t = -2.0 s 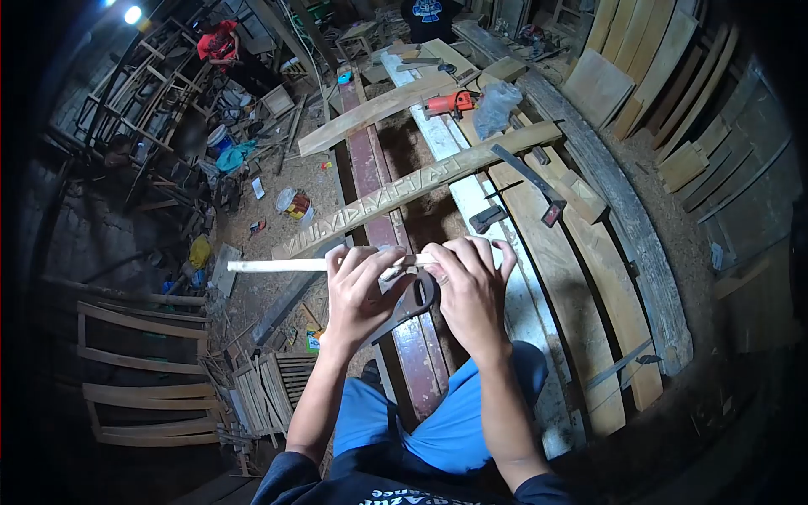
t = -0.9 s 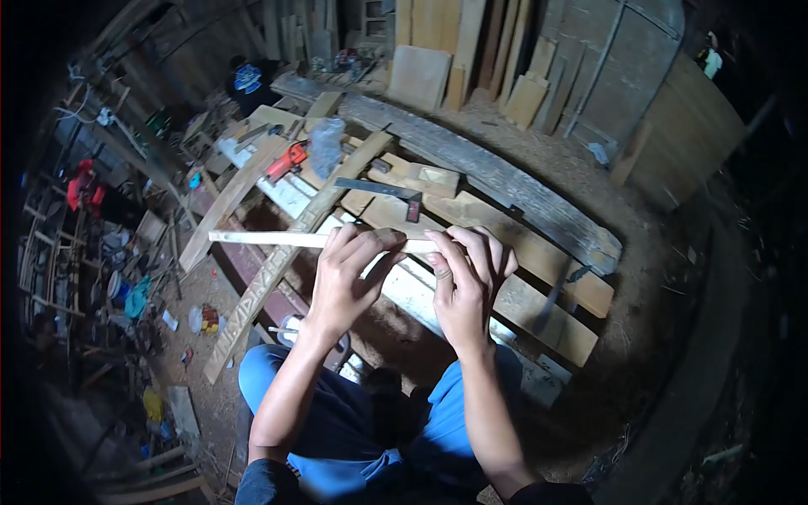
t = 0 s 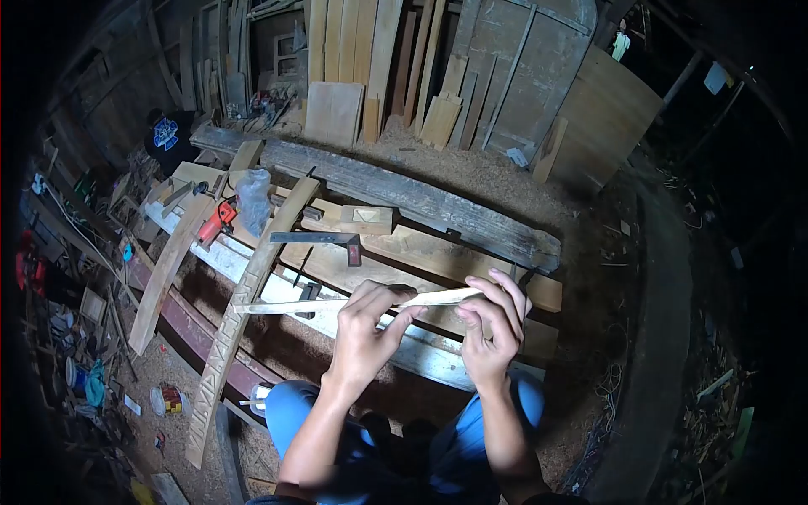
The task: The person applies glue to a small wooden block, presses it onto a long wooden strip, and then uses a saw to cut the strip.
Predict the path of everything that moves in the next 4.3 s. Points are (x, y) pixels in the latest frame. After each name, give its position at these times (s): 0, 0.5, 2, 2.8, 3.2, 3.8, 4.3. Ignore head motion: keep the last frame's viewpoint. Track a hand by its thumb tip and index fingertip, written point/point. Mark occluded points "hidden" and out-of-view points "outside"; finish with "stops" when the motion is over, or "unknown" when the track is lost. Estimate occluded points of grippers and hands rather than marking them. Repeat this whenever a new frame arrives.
long thin pale wooden strip: (360, 303) (365, 303) (320, 270) (255, 253) (226, 286) (244, 256) (227, 293)
left hand: (419, 309)/(403, 299) (424, 303)/(418, 294) (384, 277)/(380, 264) (303, 242)/(294, 235) (244, 269)/(235, 267) (253, 256)/(241, 254) (214, 282)/(213, 283)
right hand: (454, 302)/(460, 302) (468, 292)/(480, 296) (436, 273)/(434, 261) (324, 237)/(321, 217) (243, 244)/(253, 205) (225, 225)/(226, 225) (203, 247)/(205, 253)

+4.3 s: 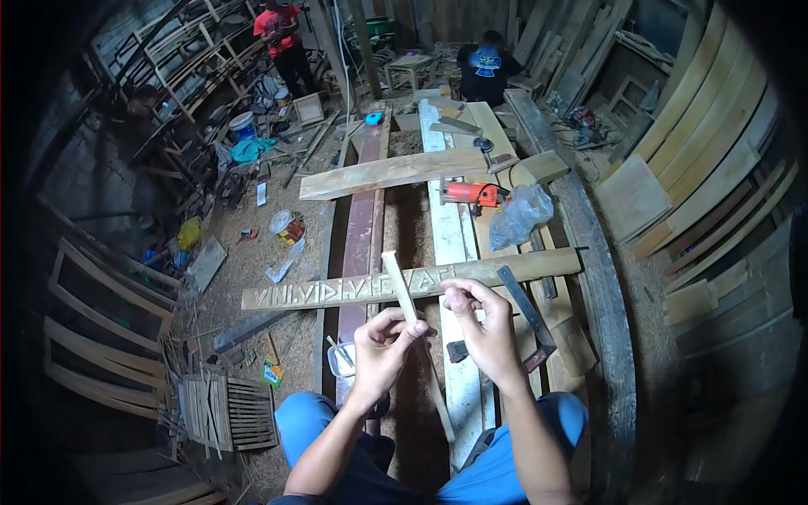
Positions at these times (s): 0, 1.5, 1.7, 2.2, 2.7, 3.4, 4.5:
long thin pale wooden strip: (420, 343) (375, 351) (375, 358) (381, 347) (381, 347) (363, 341) (367, 329)
left hand: (421, 320)/(419, 314) (358, 319)/(367, 314) (362, 320)/(372, 318) (375, 324)/(382, 318) (380, 330)/(380, 326) (345, 313)/(357, 310) (358, 324)/(362, 311)
right hand: (447, 289)/(442, 284) (422, 304)/(430, 302) (396, 319)/(401, 310) (386, 329)/(387, 319) (386, 334)/(393, 330) (382, 326)/(388, 324) (363, 332)/(377, 336)

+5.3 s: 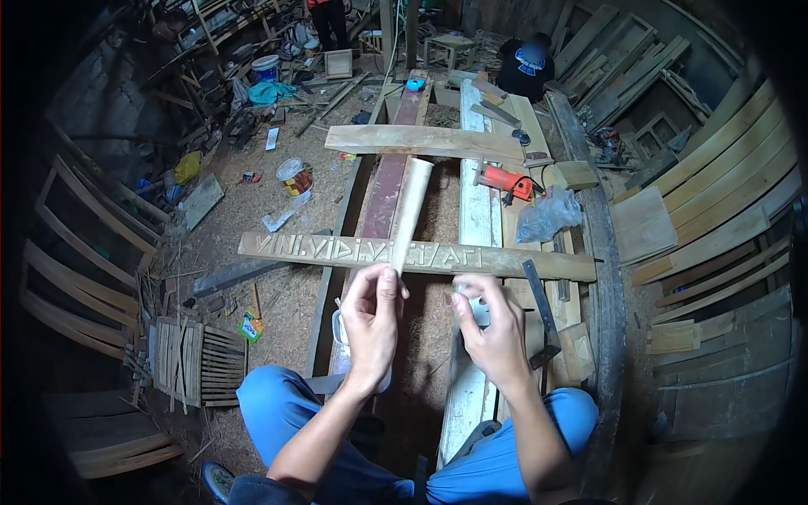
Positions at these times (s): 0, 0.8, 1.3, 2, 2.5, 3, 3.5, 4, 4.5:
long thin pale wooden strip: (394, 278) (416, 281) (396, 289) (414, 300) (427, 315) (370, 345) (330, 358) (297, 346) (313, 350)
left hand: (390, 269)/(398, 267) (430, 290)/(421, 271) (420, 295)/(411, 275) (444, 302)/(440, 294) (447, 317)/(439, 314) (388, 337)/(382, 335) (352, 347)/(345, 343) (306, 333)/(307, 331) (324, 340)/(320, 333)
right hand: (453, 300)/(452, 285) (473, 289)/(477, 272) (462, 290)/(468, 273) (488, 309)/(497, 319) (486, 309)/(484, 312) (437, 329)/(445, 323) (385, 325)/(382, 310) (315, 324)/(307, 300) (339, 327)/(333, 309)

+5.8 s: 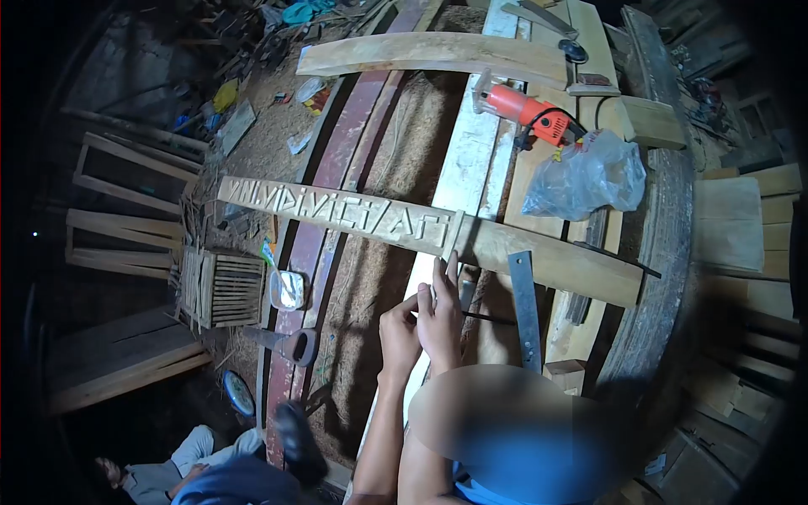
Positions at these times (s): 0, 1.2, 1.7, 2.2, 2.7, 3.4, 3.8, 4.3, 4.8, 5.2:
long thin pale wooden strip: (438, 300) (417, 356) (430, 377) (415, 368) (381, 379) (318, 376) (313, 382) (309, 396) (295, 406) (272, 424)
left hand: (430, 306)/(429, 287) (413, 364)/(413, 328) (427, 377)/(433, 347) (419, 366)/(420, 329) (417, 359)/(416, 332) (358, 355)/(351, 347) (348, 359)/(340, 350) (330, 351)/(330, 341) (315, 360)/(317, 349) (277, 375)/(279, 375)
right hand: (424, 282)/(438, 253) (423, 327)/(441, 301) (439, 354)/(458, 328) (432, 320)/(448, 298) (435, 322)/(449, 301) (373, 346)/(372, 321) (360, 345)/(365, 324) (385, 342)/(394, 324) (313, 356)/(312, 340) (272, 372)/(276, 364)

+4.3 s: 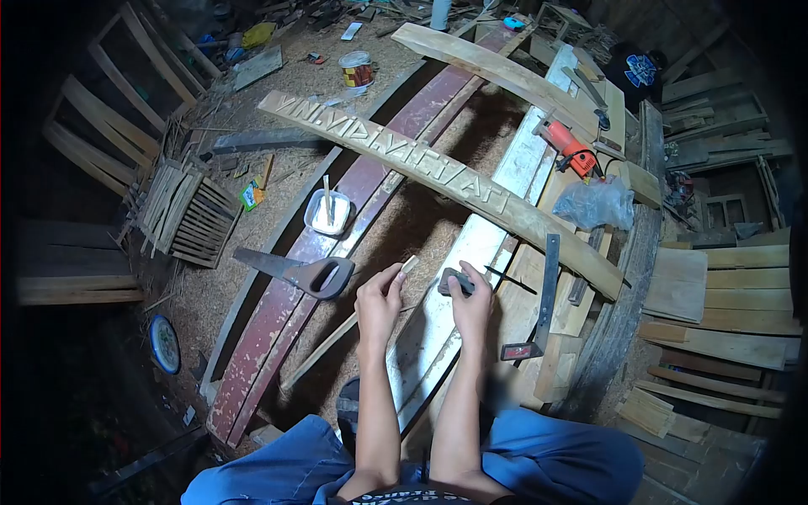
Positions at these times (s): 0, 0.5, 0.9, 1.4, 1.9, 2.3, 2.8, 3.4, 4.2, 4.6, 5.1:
long thin pale wooden strip: (350, 323) (343, 328) (283, 357) (243, 353) (243, 351) stops
hand saw with dark handle: (294, 271) (294, 271) (294, 271) (283, 271) (270, 290) (263, 299) (260, 301) (258, 295) (252, 289) (250, 291) (253, 300)
left hand: (401, 271)/(397, 263) (393, 272)/(391, 264) (312, 292)/(308, 296) (260, 292)/(259, 297) (258, 286)/(258, 290) (262, 288)/(257, 289) (265, 290)/(259, 285) (271, 294)/(263, 287) stops
right hand: (452, 275)/(462, 260) (403, 263)/(403, 248) (320, 283)/(321, 277) (319, 299)/(308, 267) (291, 314)/(286, 289) (289, 327)/(280, 300) (289, 329)/(275, 303) (287, 326)/(276, 300) (269, 314)/(270, 296) (265, 312)/(265, 293) (268, 322)/(271, 302)

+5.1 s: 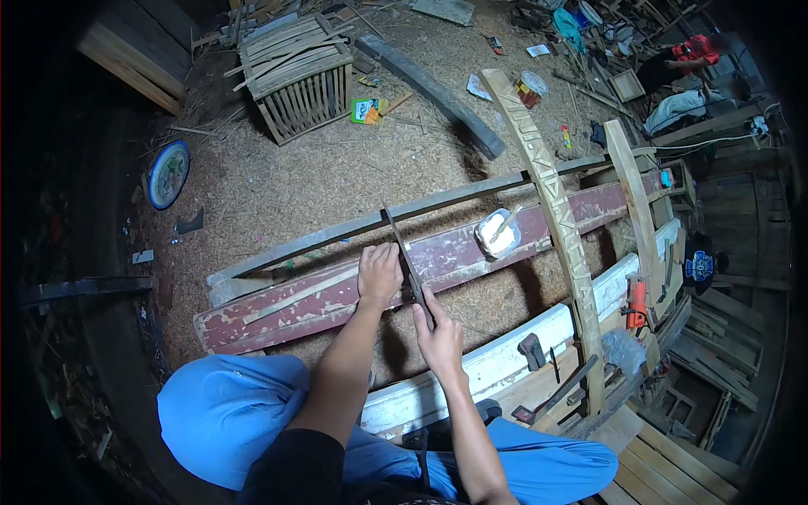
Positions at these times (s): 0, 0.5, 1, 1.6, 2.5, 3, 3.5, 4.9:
hand saw with dark handle: (410, 270) (410, 271) (432, 290) (422, 291) (424, 286) (418, 284) (415, 282) (423, 275)
right hand: (417, 305)/(425, 285) (417, 305)/(425, 284) (442, 329)/(451, 311) (431, 325)/(440, 309) (440, 315)/(447, 299) (434, 319)/(439, 303) (429, 321)/(436, 305) (444, 303)/(447, 292)

